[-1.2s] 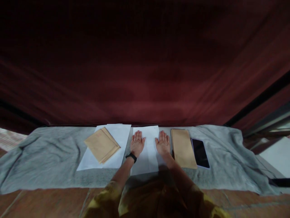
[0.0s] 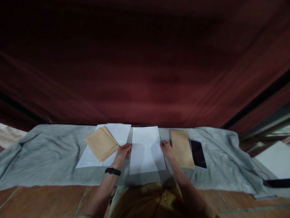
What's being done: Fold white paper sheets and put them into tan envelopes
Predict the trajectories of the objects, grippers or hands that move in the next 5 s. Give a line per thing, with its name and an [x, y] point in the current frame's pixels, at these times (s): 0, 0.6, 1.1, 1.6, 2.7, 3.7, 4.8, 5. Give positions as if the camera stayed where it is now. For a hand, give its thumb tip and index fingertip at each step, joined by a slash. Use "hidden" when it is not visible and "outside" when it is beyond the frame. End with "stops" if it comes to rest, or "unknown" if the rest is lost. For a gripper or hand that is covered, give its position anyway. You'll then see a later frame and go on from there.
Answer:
white paper sheet: [146, 148] [146, 146] [144, 128] [146, 149] [146, 156] stops
left hand: [133, 144]/[132, 146] [136, 145]/[133, 146] [132, 135]/[130, 138] [136, 158]/[130, 161] [147, 163]/[148, 151] [149, 157]/[147, 148] [138, 156]/[134, 147] [136, 159]/[132, 149]
right hand: [161, 144]/[160, 143] [159, 141]/[159, 144] [161, 134]/[162, 139] [161, 154]/[161, 156] [147, 159]/[145, 151] [157, 157]/[160, 147] [154, 154]/[158, 145] [156, 155]/[161, 146]

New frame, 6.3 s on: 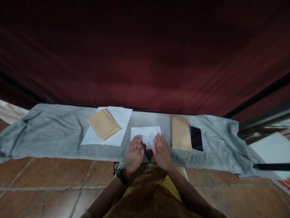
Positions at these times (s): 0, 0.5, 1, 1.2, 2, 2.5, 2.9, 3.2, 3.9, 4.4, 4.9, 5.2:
white paper sheet: [146, 137] [146, 138] [145, 139] [147, 140] [156, 128] [151, 139] stops
left hand: [140, 149]/[140, 138] [141, 135]/[139, 128] [133, 138]/[132, 134] [134, 138]/[134, 136] [139, 132]/[138, 131] [139, 138]/[133, 127] [137, 140]/[134, 130] [136, 140]/[138, 131] [152, 141]/[150, 131] [145, 140]/[147, 131] [145, 142]/[139, 133] [151, 145]/[149, 136]
right hand: [152, 148]/[155, 138] [149, 135]/[152, 128] [153, 138]/[157, 130] [143, 150]/[145, 139] [159, 131]/[154, 129] [162, 143]/[161, 141] [163, 145]/[165, 137] [156, 146]/[156, 138] [154, 143]/[155, 134] [147, 138]/[147, 131] [153, 139]/[158, 131] [155, 139]/[158, 131]

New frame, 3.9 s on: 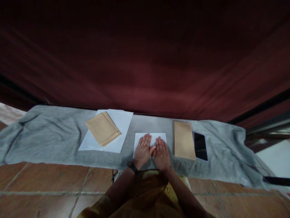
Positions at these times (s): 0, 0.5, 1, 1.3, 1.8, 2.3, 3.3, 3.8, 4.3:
left hand: [153, 148]/[152, 137] [146, 146]/[148, 136] [145, 149]/[140, 138] [152, 152]/[150, 142] [152, 169]/[154, 156] [152, 171]/[154, 158] [155, 157]/[155, 146] [147, 145]/[143, 135] [146, 146]/[141, 135]
right hand: [156, 150]/[157, 140] [148, 144]/[148, 136] [155, 145]/[159, 136] [157, 146]/[160, 136] [157, 147]/[158, 138] [149, 144]/[148, 136] [157, 160]/[161, 148] [158, 161]/[165, 149] [152, 148]/[153, 138]

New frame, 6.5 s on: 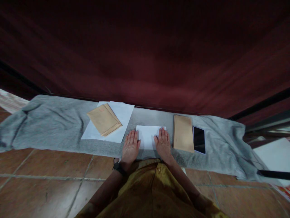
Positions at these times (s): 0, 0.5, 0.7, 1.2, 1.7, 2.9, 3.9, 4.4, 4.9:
left hand: [140, 142]/[138, 132] [145, 152]/[143, 140] [141, 150]/[139, 139] [152, 130]/[154, 124] [151, 126]/[147, 129] [140, 141]/[137, 145] [138, 143]/[141, 136] [150, 144]/[153, 134] [146, 141]/[142, 131]
right hand: [155, 138]/[159, 130] [155, 150]/[157, 139] [158, 153]/[161, 142] [159, 155]/[158, 146] [164, 150]/[169, 139] [161, 143]/[161, 146] [161, 144]/[160, 139] [150, 141]/[150, 133] [154, 141]/[159, 132]

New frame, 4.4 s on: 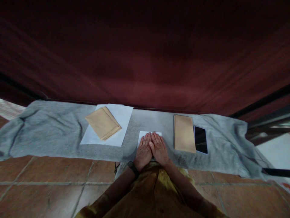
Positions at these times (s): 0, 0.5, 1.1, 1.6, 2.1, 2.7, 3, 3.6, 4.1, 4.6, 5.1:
left hand: [151, 146]/[153, 136] [146, 143]/[142, 133] [157, 148]/[158, 138] [163, 144]/[164, 134] [160, 154]/[162, 144] [151, 153]/[152, 142] [146, 148]/[144, 137] [140, 149]/[145, 143] [140, 138]/[141, 138] [141, 135]/[140, 129] [140, 136]/[142, 129]
right hand: [151, 143]/[151, 134] [155, 143]/[159, 133] [158, 155]/[156, 146] [161, 157]/[157, 149] [166, 155]/[160, 149] [156, 147]/[155, 138] [156, 143]/[157, 134] [156, 151]/[157, 140] [161, 145]/[159, 143] [162, 134]/[160, 135] [161, 134]/[161, 131]

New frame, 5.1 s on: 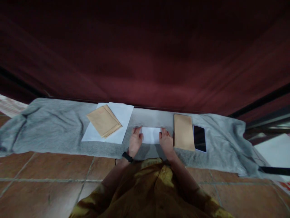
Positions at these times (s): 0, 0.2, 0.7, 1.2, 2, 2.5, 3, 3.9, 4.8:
left hand: [140, 134]/[142, 127] [146, 137]/[147, 130] [150, 139]/[146, 129] [158, 141]/[159, 133] [154, 146]/[156, 137] [151, 147]/[153, 138] [151, 146]/[152, 137] [149, 145]/[149, 136] [150, 142]/[150, 135]
right hand: [161, 132]/[161, 129] [158, 135]/[158, 129] [156, 142]/[158, 133] [161, 152]/[158, 143] [163, 151]/[158, 143] [162, 151]/[158, 143] [162, 151]/[159, 143] [162, 152]/[158, 144] [158, 143]/[155, 136]

